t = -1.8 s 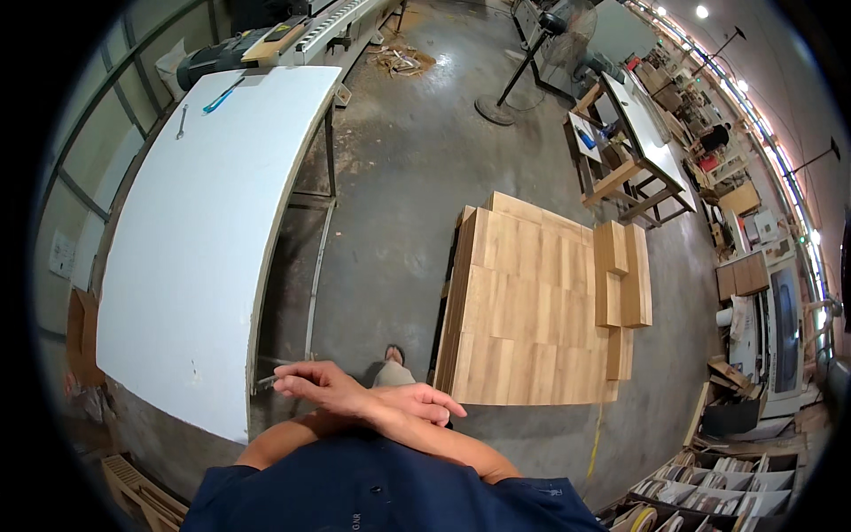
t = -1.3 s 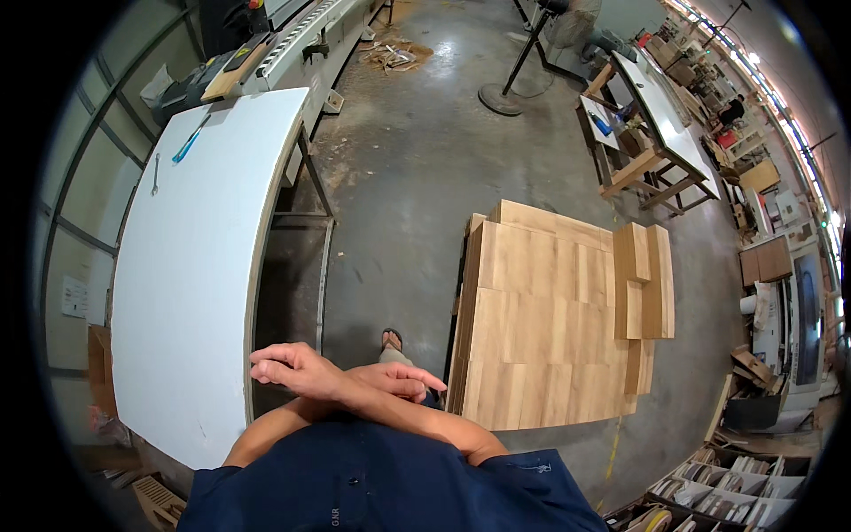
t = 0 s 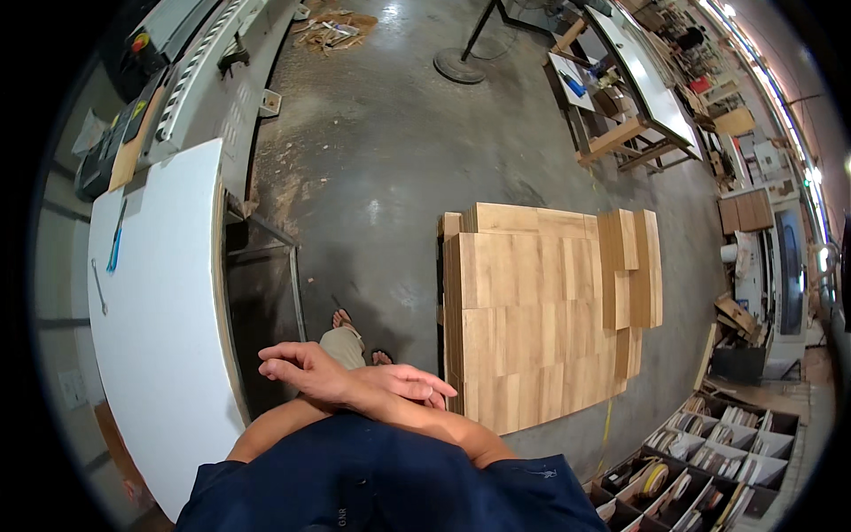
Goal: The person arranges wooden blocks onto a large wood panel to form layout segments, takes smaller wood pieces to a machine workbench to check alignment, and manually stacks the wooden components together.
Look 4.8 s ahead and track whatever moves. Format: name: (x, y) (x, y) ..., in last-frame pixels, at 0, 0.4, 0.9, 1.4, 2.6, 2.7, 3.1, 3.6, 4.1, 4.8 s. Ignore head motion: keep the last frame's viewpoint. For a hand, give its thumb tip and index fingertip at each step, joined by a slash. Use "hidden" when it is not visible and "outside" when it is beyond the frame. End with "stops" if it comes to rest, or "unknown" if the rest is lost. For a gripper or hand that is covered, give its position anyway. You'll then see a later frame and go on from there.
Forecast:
left hand: (435, 395)/(453, 395) (424, 347)/(439, 354) (445, 247)/(443, 252) (481, 230)/(477, 230) (479, 238)/(471, 237) (481, 238)/(471, 237) (481, 241)/(470, 240) (482, 238)/(471, 237) (479, 233)/(471, 234) (476, 233)/(468, 235)
right hand: (268, 368)/(259, 357) (291, 285)/(279, 274) (489, 234)/(495, 235) (507, 233)/(505, 218) (507, 233)/(506, 222) (507, 233)/(506, 222) (507, 233)/(506, 222) stops

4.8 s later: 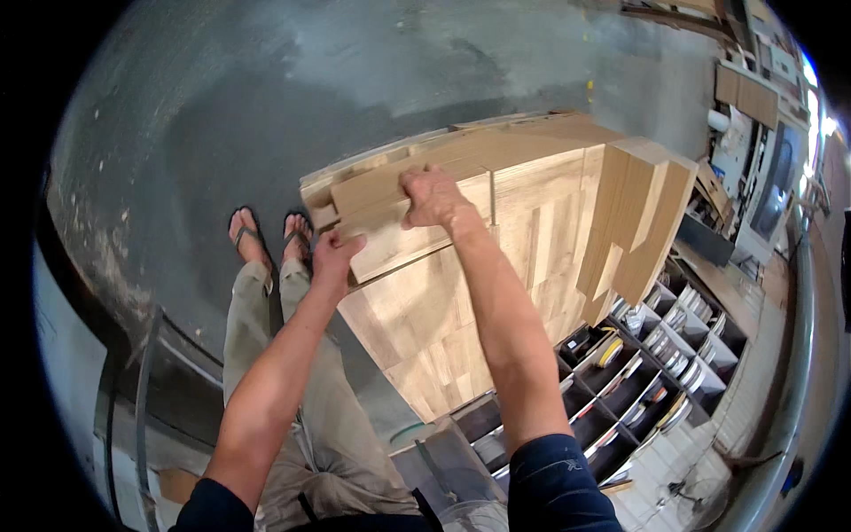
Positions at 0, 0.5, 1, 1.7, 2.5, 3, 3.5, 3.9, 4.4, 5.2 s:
bundle of narrow wood boards: (406, 237) (415, 233) (399, 229) (385, 231) (393, 231) (391, 226) (393, 224) (407, 225) (537, 187) (537, 187)
left hand: (363, 239)/(350, 231) (359, 238)/(344, 221) (365, 243)/(344, 232) (366, 259)/(346, 238) (362, 272)/(354, 244) (363, 267)/(348, 239) (351, 258)/(337, 244) (293, 247)/(280, 231) (376, 93)/(373, 94) (600, 123)/(602, 126)
right hand: (410, 221)/(407, 191) (398, 212)/(397, 189) (405, 222)/(407, 192) (401, 233)/(392, 199) (467, 194)/(466, 201) (468, 200)/(463, 206) (474, 198)/(465, 203) (475, 236)/(480, 231) (529, 202)/(526, 200) (564, 175)/(543, 177)

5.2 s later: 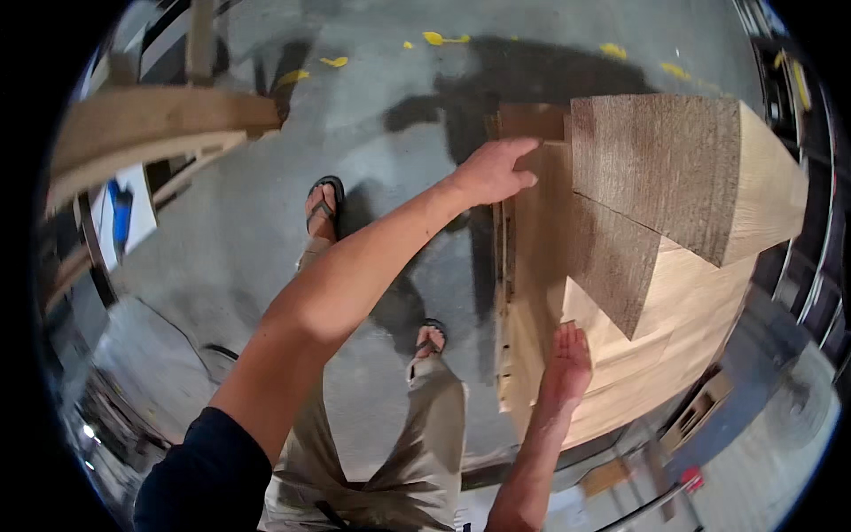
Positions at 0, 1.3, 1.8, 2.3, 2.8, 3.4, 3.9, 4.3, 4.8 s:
bundle of narrow wood boards: (566, 253) (547, 238) (553, 238) (551, 231) (547, 231) (555, 226) stops
tall stack of wood boards: (691, 166) (691, 166) (691, 166) (691, 166) (691, 166) (691, 166) (671, 171) (667, 174) (677, 176)
shorter stack of wood boards: (638, 273) (638, 273) (638, 273) (638, 273) (638, 273) (638, 273) (625, 261) stops
left hand: (535, 182)/(540, 147) (548, 176)/(559, 158) (549, 165)/(559, 155) (549, 161)/(560, 152) (547, 161)/(558, 156) (577, 95)/(583, 116) (577, 95)/(583, 115) (577, 95)/(583, 111) (582, 87)/(592, 113)
right hand: (584, 339)/(578, 328) (536, 322)/(548, 326) (531, 298)/(548, 317) (530, 297)/(546, 316) (531, 311)/(549, 323) (538, 311)/(549, 321) (538, 312)/(550, 318) (539, 307)/(549, 311) (560, 321)/(567, 320)

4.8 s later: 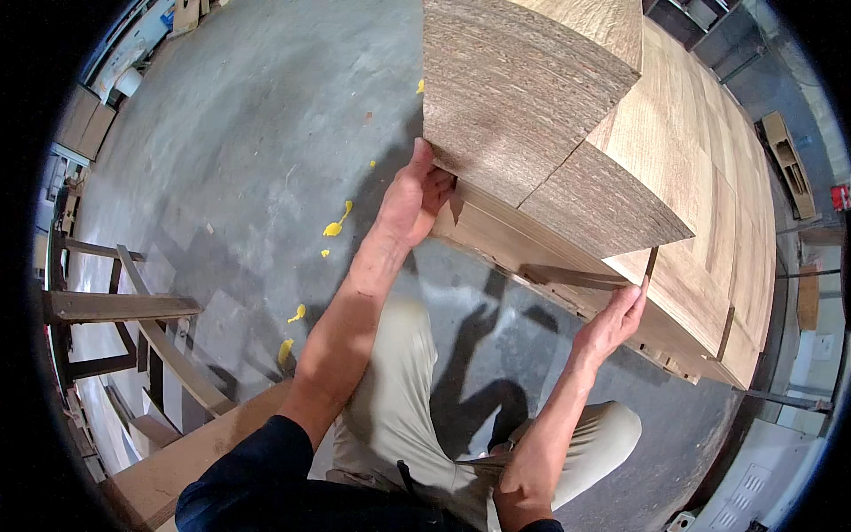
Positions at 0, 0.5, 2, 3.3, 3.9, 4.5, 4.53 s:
tall stack of wood boards: (521, 86) (520, 87) (520, 96) (536, 88) (528, 87) (551, 80) (555, 79)
shorter stack of wood boards: (614, 189) (610, 186) (613, 187) (625, 194) (603, 190) (631, 218) (634, 218)
left hand: (417, 141)/(452, 141) (413, 138)/(445, 136) (480, 212)/(467, 168) (525, 210)/(415, 119) (474, 180)/(465, 130) (434, 93)/(487, 96) (439, 89)/(490, 92)
right hand: (638, 289)/(645, 277) (641, 278)/(634, 269) (600, 280)/(609, 290) (578, 242)/(605, 232) (581, 245)/(606, 226) (618, 254)/(632, 246) (618, 254)/(632, 246)

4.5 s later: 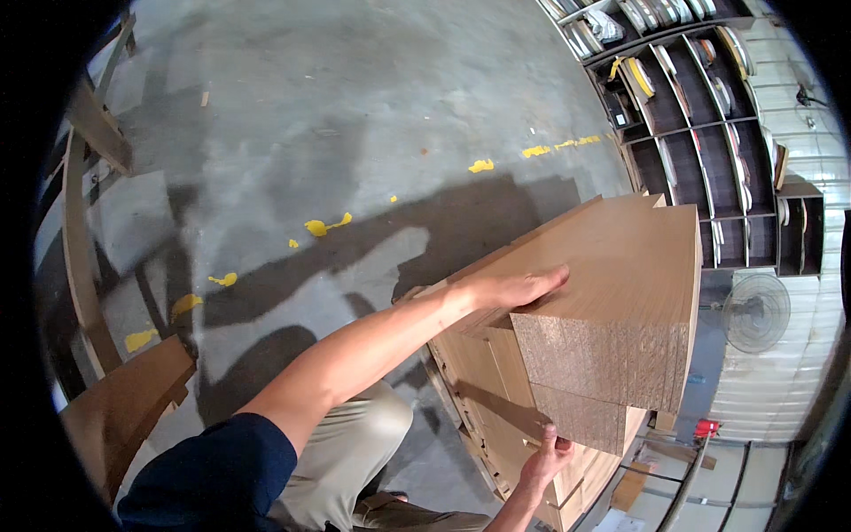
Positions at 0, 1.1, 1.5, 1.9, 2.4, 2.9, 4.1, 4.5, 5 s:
bundle of narrow wood boards: (519, 386) (519, 386) (519, 386) (519, 386) (517, 391) (522, 395) (526, 394) (532, 398) (532, 399)
tall stack of wood boards: (618, 319) (614, 325) (605, 319) (606, 319) (581, 301) (581, 301) (559, 276) stops
shorter stack of wood boards: (588, 419) (590, 416) (589, 407) (592, 411) (598, 407) (598, 407) (588, 404) stops
left hand: (568, 272)/(568, 277) (579, 269)/(576, 292) (528, 285)/(530, 268) (540, 347)/(566, 275) (494, 345)/(509, 280) (495, 322)/(503, 270) (507, 343)/(512, 290) stops
right hand: (550, 424)/(557, 420) (550, 421)/(551, 419) (540, 442)/(564, 441) (543, 418)/(544, 416) (518, 445)/(549, 438) (518, 448)/(548, 443) (524, 413)/(538, 412) stops

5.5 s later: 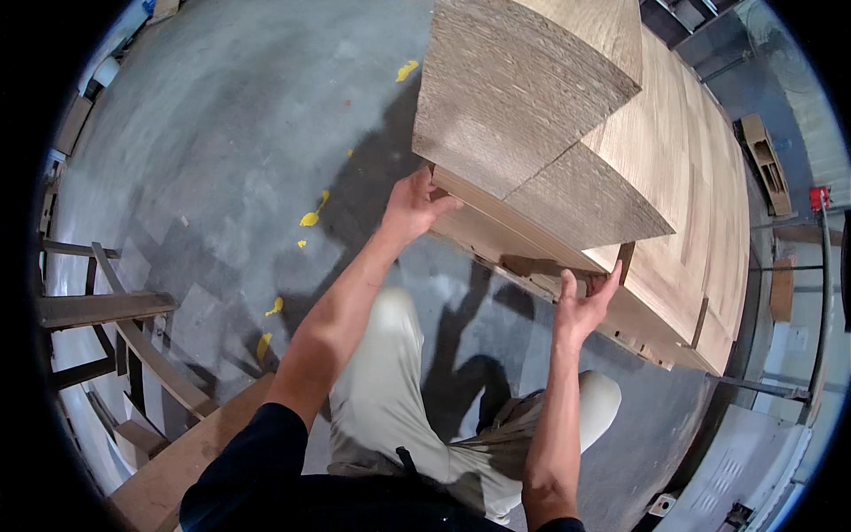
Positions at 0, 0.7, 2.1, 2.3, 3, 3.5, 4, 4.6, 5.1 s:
bundle of narrow wood boards: (521, 226) (523, 231) (686, 241) (686, 241) hidden hidden hidden hidden hidden
left hand: (458, 208)/(452, 177) (454, 195)/(443, 161) (597, 461)/(585, 444) (606, 427)/(592, 435) (710, 343)/(710, 353) (817, 357)/(813, 351) (820, 386)/(818, 383) (816, 371)/(819, 359) (816, 368)/(815, 361)
right hand: (568, 272)/(616, 262) (594, 271)/(605, 263) (608, 462)/(604, 455) outside (757, 475)/(751, 475) (803, 438)/(801, 433) (800, 427)/(801, 421) (812, 398)/(810, 395) (799, 437)/(798, 432)

